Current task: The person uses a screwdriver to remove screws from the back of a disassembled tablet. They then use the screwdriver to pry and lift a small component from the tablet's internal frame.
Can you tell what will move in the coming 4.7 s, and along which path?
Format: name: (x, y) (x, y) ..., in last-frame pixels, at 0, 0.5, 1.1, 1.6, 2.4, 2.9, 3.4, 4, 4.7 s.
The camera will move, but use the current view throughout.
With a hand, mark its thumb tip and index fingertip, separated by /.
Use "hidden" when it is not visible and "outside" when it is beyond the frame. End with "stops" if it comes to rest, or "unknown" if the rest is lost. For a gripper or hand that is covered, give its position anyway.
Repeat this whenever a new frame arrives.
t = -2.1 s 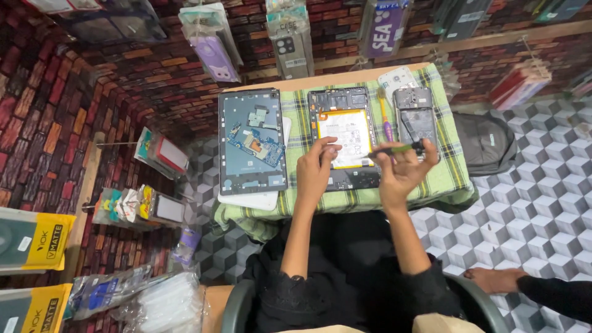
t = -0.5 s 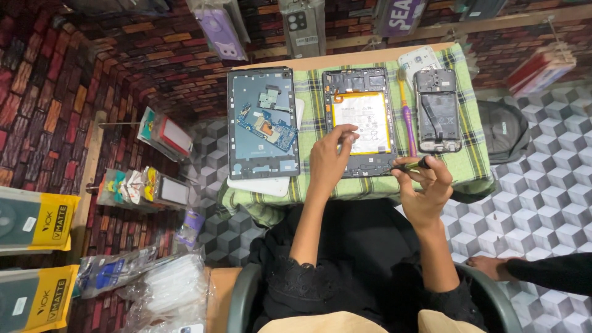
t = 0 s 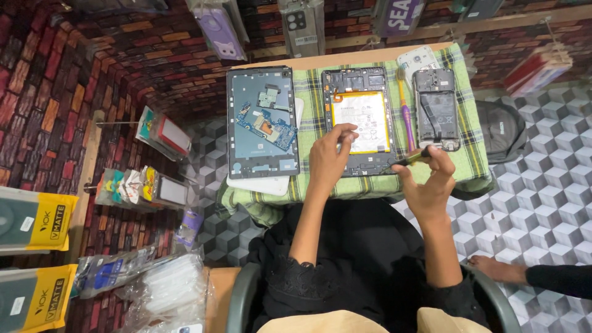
black and green screwdriver: (412, 159) (403, 155) (402, 156) (412, 159) (413, 162) (407, 155) (403, 159) (418, 165) (445, 219)
left hand: (351, 135)/(354, 128) (350, 134)/(354, 128) (350, 135)/(354, 128) (352, 135)/(356, 128) (353, 134)/(357, 128) (351, 134)/(356, 127) (353, 136)/(356, 129) (335, 162)/(335, 153) (287, 153)/(285, 152)
right hand: (398, 162)/(432, 145) (397, 160)/(423, 140) (399, 163)/(420, 143) (404, 163)/(435, 151) (401, 164)/(435, 151) (398, 167)/(425, 146) (396, 169)/(420, 151) (398, 171)/(442, 155) (426, 219)/(482, 222)

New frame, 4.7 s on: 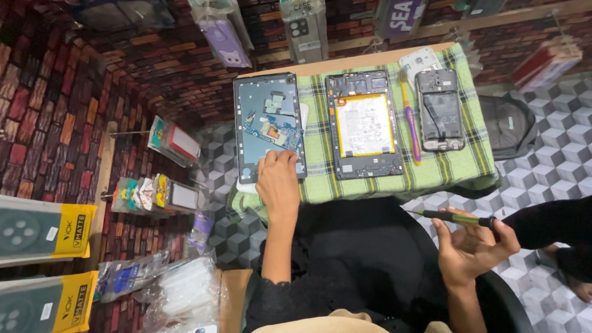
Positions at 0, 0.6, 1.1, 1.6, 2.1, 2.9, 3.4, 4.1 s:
black and green screwdriver: (453, 217) (439, 236) (434, 246) (433, 253) (427, 255) (425, 256) (406, 252) (438, 228)
left hand: (294, 157)/(292, 156) (368, 223)/(364, 222) (375, 244)/(370, 231) (376, 251)/(373, 235) (374, 254)/(376, 238) (372, 262)/(377, 241) (370, 276)/(379, 256) (368, 242)/(364, 209)
right hand: (435, 218)/(491, 220) (428, 238)/(489, 244) (419, 249)/(476, 245) (416, 255)/(475, 250) (409, 259)/(462, 249) (409, 263)/(457, 249) (403, 266)/(427, 234) (426, 239)/(474, 217)

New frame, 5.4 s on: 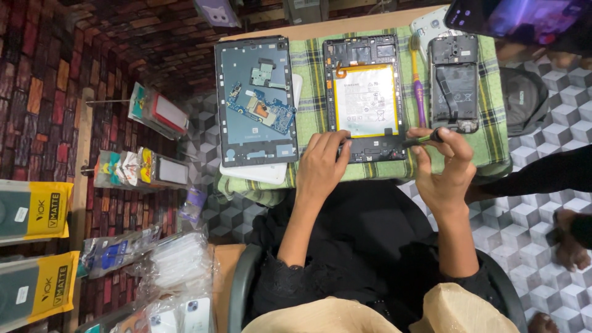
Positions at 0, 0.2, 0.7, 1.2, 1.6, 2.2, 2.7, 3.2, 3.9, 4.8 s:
black and green screwdriver: (420, 140) (421, 136) (418, 132) (424, 127) (419, 125) (423, 131) (434, 129) (423, 127) (418, 130) (429, 132)
left hand: (349, 144)/(346, 134) (347, 144)/(345, 133) (346, 141)/(344, 130) (346, 140)/(345, 130) (346, 139)/(344, 130) (356, 126)/(351, 122) stops
right hand: (417, 145)/(442, 130) (411, 141)/(442, 128) (409, 137)/(443, 121) (404, 131)/(447, 114) (404, 134)/(440, 117) (406, 133)/(444, 121) (418, 137)/(458, 123) (413, 135)/(449, 115) (410, 138)/(442, 119) (406, 136)/(453, 127)

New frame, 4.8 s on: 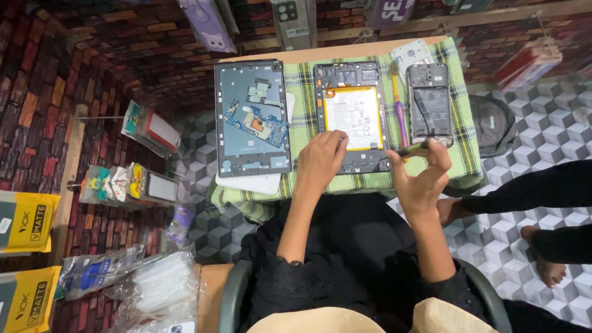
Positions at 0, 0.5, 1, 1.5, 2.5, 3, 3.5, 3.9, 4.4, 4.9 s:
black and green screwdriver: (412, 149) (435, 142) (430, 144) (430, 145) (430, 146) (429, 145) (433, 145) (409, 146) (408, 149) (430, 152)
left hand: (346, 141)/(343, 140) (286, 143)/(283, 137) (270, 143)/(272, 137) (275, 146)/(280, 139) (272, 144)/(275, 142) (275, 143)/(270, 138) (354, 149)/(347, 147) (350, 143)/(337, 136) (353, 144)/(338, 135) (352, 143)/(347, 124)
right hand: (391, 153)/(432, 143) (418, 142)/(476, 143) (413, 146)/(469, 141) (413, 146)/(466, 142) (414, 147)/(466, 143) (413, 147)/(466, 144) (416, 143)/(472, 140) (395, 144)/(453, 146) (393, 147)/(448, 151) (411, 152)/(466, 152)

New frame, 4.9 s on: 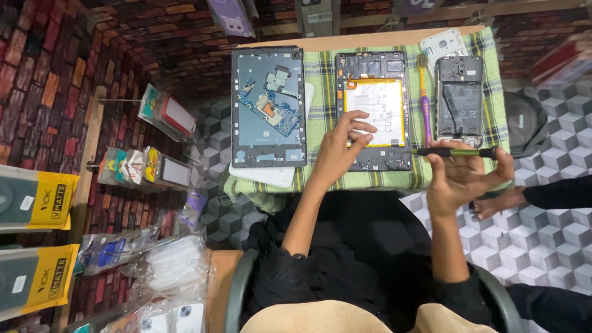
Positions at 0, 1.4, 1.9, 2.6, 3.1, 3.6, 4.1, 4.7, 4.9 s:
black and green screwdriver: (451, 152) (440, 158) (439, 154) (435, 158) (440, 155) (436, 158) (440, 158) (436, 158) (440, 154)
right hand: (432, 150)/(492, 154) (427, 159)/(466, 146) (430, 159)/(464, 144) (420, 166)/(456, 152) (423, 162)/(465, 147) (417, 166)/(458, 150) (419, 158)/(465, 146) (422, 158)/(460, 149) (424, 162)/(459, 148)

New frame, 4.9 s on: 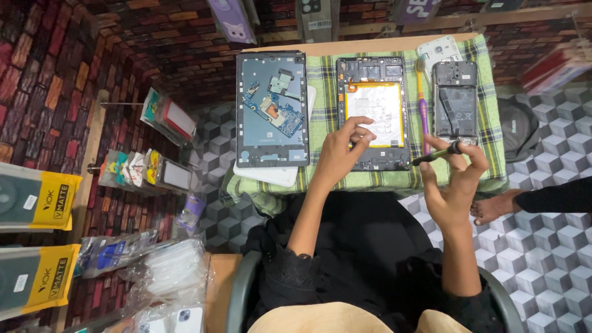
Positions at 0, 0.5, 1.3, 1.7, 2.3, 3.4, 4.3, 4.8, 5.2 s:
black and green screwdriver: (437, 155) (430, 157) (425, 149) (436, 148) (435, 149) (433, 151) stops
left hand: (367, 138)/(369, 122) (366, 136)/(369, 123) (282, 131)/(284, 124) (295, 135)/(299, 128) (291, 125)/(292, 115) (289, 133)/(282, 128) (294, 136)/(295, 132) stops
right hand: (421, 163)/(455, 148) (409, 159)/(454, 148) (415, 157)/(443, 139) (417, 156)/(459, 138) (418, 157)/(459, 138) (416, 159)/(456, 141) stops

